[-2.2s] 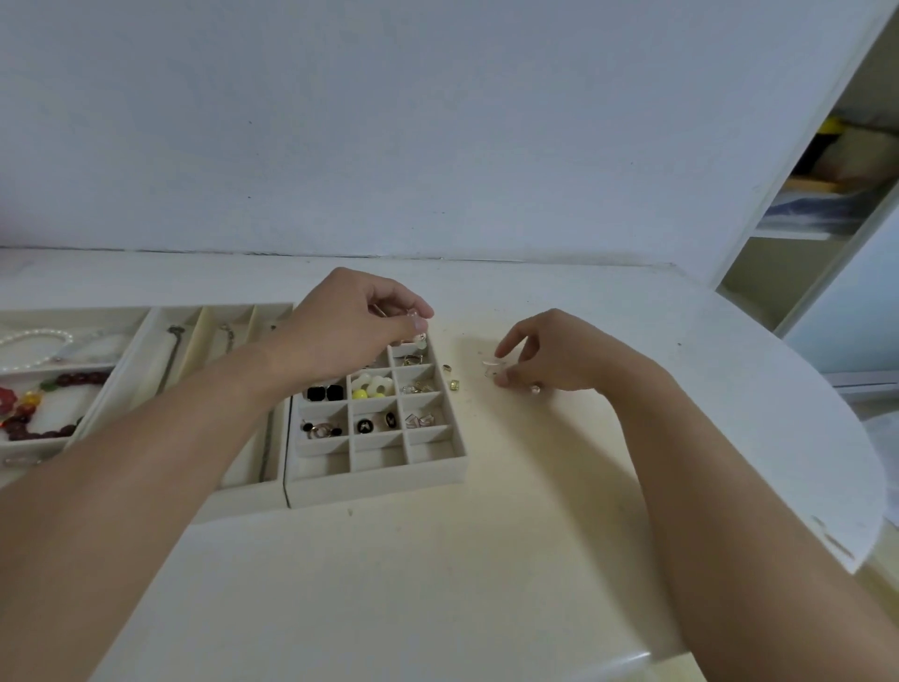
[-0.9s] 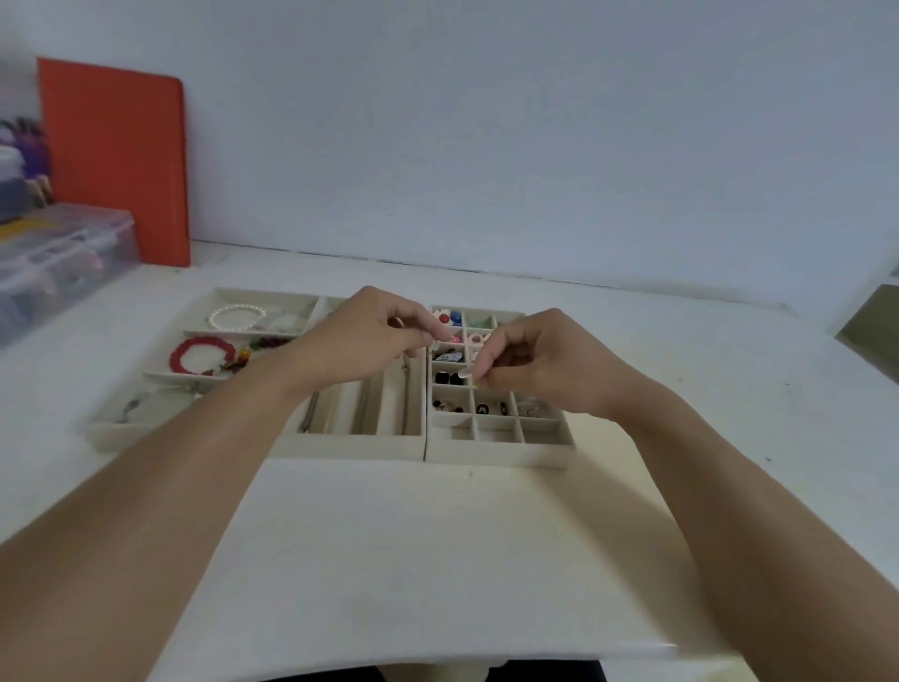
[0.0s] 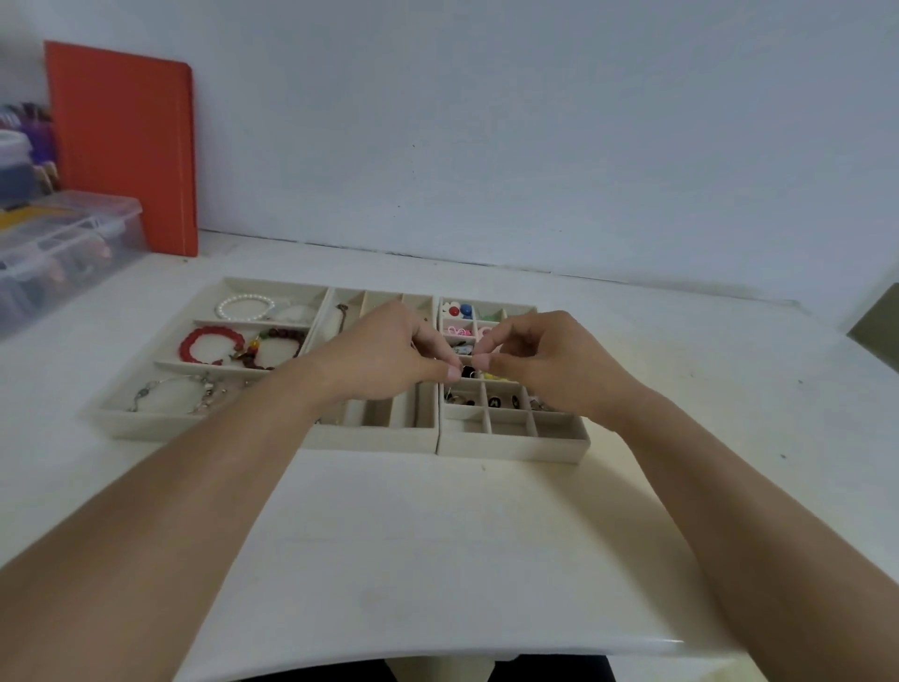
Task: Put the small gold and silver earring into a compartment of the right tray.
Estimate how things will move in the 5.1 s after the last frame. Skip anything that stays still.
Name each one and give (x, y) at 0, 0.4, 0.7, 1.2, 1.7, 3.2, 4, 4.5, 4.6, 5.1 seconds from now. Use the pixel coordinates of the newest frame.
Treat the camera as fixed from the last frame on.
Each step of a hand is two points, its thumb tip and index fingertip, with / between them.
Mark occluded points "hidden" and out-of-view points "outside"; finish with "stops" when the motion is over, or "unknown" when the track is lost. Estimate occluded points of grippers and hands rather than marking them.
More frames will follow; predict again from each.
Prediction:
clear crystal silver earring: (466, 364) (457, 360) (462, 396) (460, 413) (453, 425) (456, 422) (458, 423) hidden hidden hidden
left hand: (462, 374)/(461, 372) (451, 367)/(458, 364) (456, 354)/(459, 349) (451, 343)/(455, 339) (450, 342)/(455, 338) (450, 332)/(460, 328) (446, 328)/(454, 323) stops
right hand: (478, 355)/(481, 357) (474, 365)/(468, 364) (476, 391)/(479, 384) (475, 412)/(470, 406) (460, 417)/(457, 413) (467, 412)/(457, 418) (474, 409)/(460, 424) (460, 412)/(443, 426) (458, 412)/(440, 424) (465, 414)/(451, 430)

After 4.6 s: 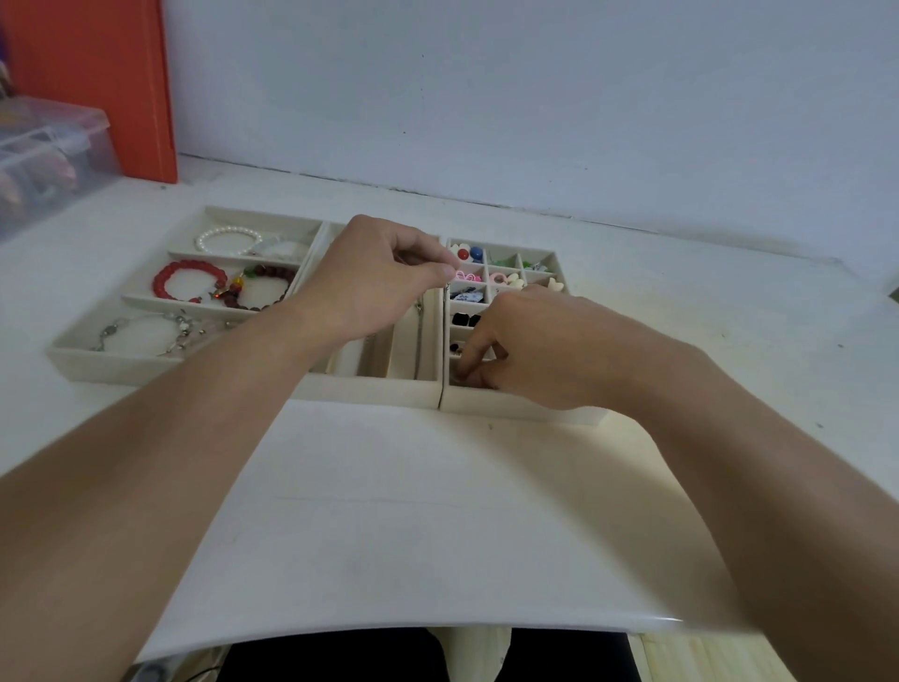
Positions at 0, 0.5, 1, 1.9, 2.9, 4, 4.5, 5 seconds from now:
clear crystal silver earring: hidden hidden (482, 279) (475, 348) (462, 363) (471, 378) stops
left hand: (452, 269)/(461, 265) (454, 272)/(459, 266) (483, 274)/(463, 276) (459, 232)/(454, 249) (460, 229)/(455, 257) (459, 238)/(453, 265) (482, 260)/(481, 267) (624, 290)/(620, 286)
right hand: (465, 365)/(444, 377) (473, 368)/(457, 385) (475, 307)/(488, 273) (477, 353)/(493, 340) (469, 356)/(471, 356) (485, 357)/(468, 360) (605, 266)/(608, 259) (658, 364)/(653, 345)

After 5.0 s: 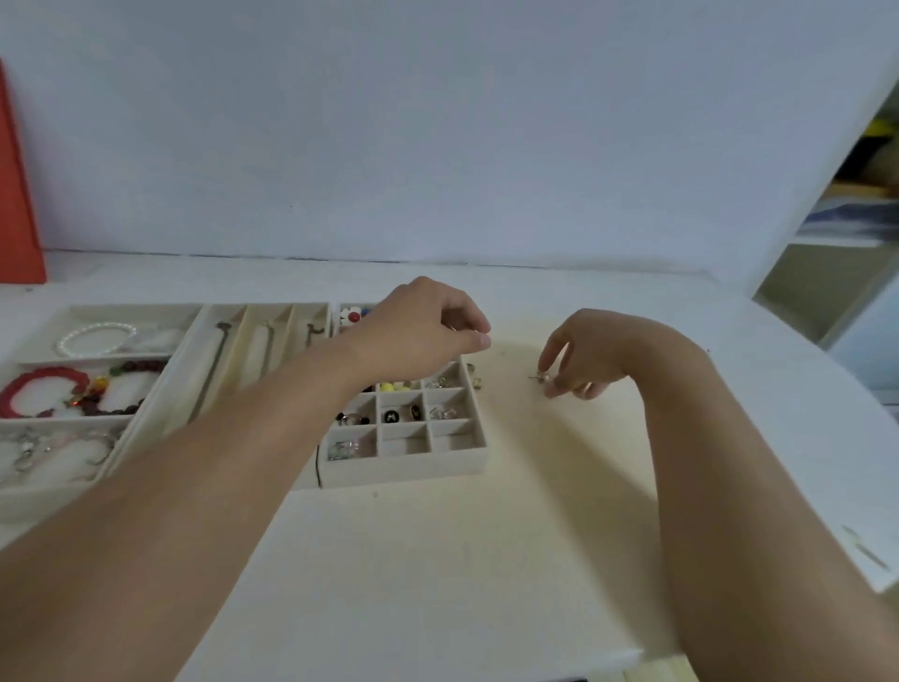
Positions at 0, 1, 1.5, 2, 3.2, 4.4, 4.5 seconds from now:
gold and silver earring: (551, 387) (480, 329) (474, 322) (472, 327) (442, 317) hidden hidden
left hand: (492, 337)/(490, 333) (471, 346)/(476, 327) (471, 330)/(468, 321) (471, 333)/(468, 322) (443, 304)/(446, 318) (425, 288)/(427, 294) (425, 290)/(427, 294)
right hand: (546, 397)/(542, 379) (489, 332)/(486, 320) (485, 327)/(479, 322) (478, 325)/(481, 325) (453, 318)/(456, 315) (394, 436)/(387, 440) (394, 437)/(390, 440)

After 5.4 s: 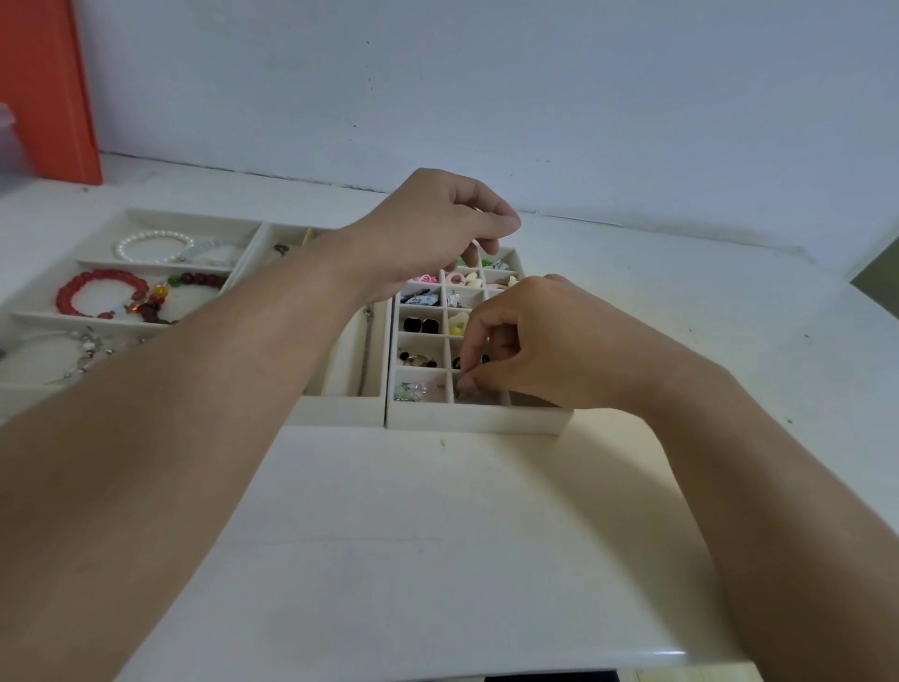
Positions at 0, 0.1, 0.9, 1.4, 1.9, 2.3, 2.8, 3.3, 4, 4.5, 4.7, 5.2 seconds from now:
gold and silver earring: hidden hidden hidden (560, 264) (550, 254) (531, 244) (525, 257) (520, 262) (470, 388) (472, 392) stops
left hand: (510, 227)/(511, 231) (509, 226)/(511, 231) (504, 247)/(506, 252) (550, 279)/(541, 268) (549, 258)/(539, 261) (524, 235)/(524, 248) (520, 255)/(516, 265) (518, 265)/(514, 275) (500, 245)/(493, 255) (501, 252)/(499, 258) (503, 254)/(501, 258) (498, 266)/(499, 266)
right hand: (463, 381)/(475, 377) (483, 344)/(495, 343) (590, 345)/(595, 331) (572, 267)/(567, 271) (559, 249)/(542, 253) (544, 260)/(538, 243) (527, 269)/(530, 247) (530, 273)/(518, 263) (480, 378)/(480, 374) (471, 390)/(458, 398) (472, 390)/(464, 396) (519, 315)/(530, 322)

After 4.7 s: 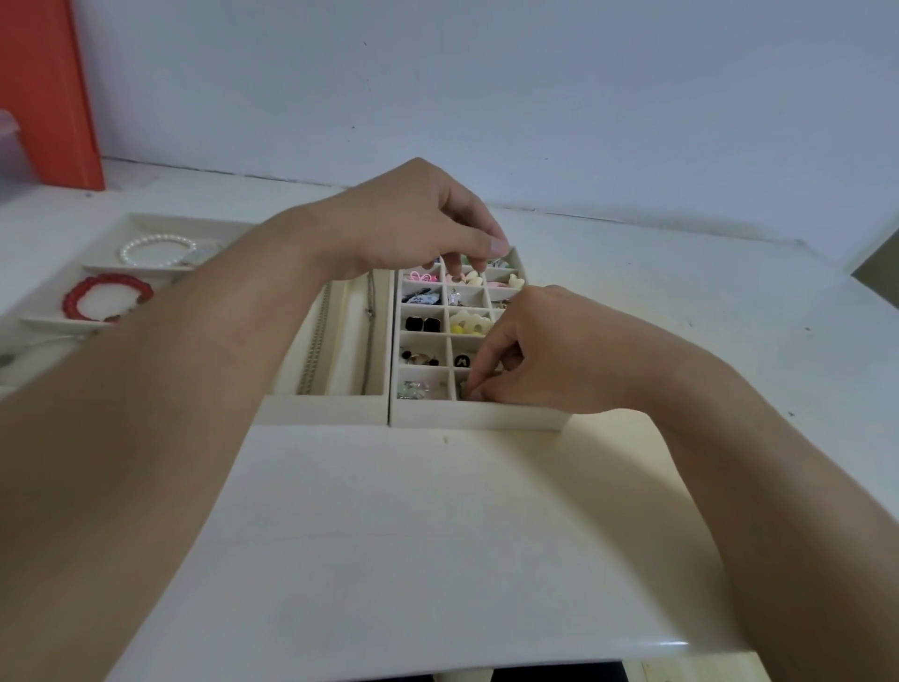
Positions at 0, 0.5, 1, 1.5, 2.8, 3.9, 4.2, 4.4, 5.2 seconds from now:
dark red and gold stud earring: (549, 316) (549, 316) (549, 316) (558, 323) (545, 256) (524, 272) (529, 279) (531, 279) hidden
dark red and gold stud earring: (566, 328) (566, 328) (566, 328) (566, 328) (566, 328) (555, 279) (554, 275) (553, 287) (531, 379)
left hand: (502, 252)/(501, 256) (498, 264)/(499, 264) (496, 273)/(497, 271) (500, 278)/(504, 277) (533, 260)/(533, 276) (522, 294)/(521, 276) (526, 302)/(519, 284) (532, 303)/(517, 288) (537, 269)/(504, 281)
right hand: (474, 387)/(466, 394) (519, 312)/(530, 319) (550, 342)/(546, 310) (561, 328)/(553, 323) (551, 291)/(556, 265) (562, 288)/(553, 282) (554, 286)/(549, 271) (550, 297)/(550, 284) (525, 374)/(523, 371)

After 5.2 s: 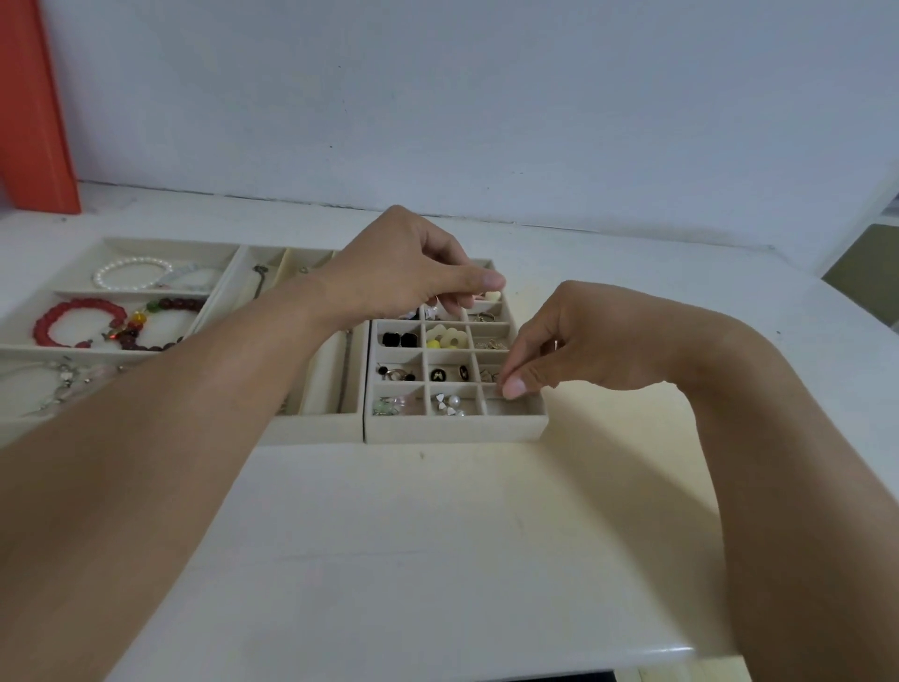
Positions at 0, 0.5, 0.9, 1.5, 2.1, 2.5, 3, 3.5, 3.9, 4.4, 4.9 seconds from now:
dark red and gold stud earring: hidden hidden hidden hidden hidden hidden (512, 292) (503, 305) (503, 306) (513, 367) (508, 409)
dark red and gold stud earring: (501, 392) (496, 404) (495, 408) stops
left hand: (507, 284)/(477, 296) (507, 287)/(478, 300) (503, 286)/(475, 300) (504, 287)/(477, 300) (504, 283)/(479, 298) (519, 290)/(499, 307) (505, 291)/(507, 308) (503, 312)/(499, 316) (494, 313)/(494, 311) stops
right hand: (498, 387)/(496, 384) (491, 396)/(494, 401) (505, 401)/(494, 415) (498, 403)/(486, 415) (502, 384)/(508, 377) (496, 316)/(505, 290) (505, 299)/(513, 300) (499, 309)/(505, 322) (504, 305)/(509, 318) (516, 361)/(517, 363) (510, 401)/(511, 404)

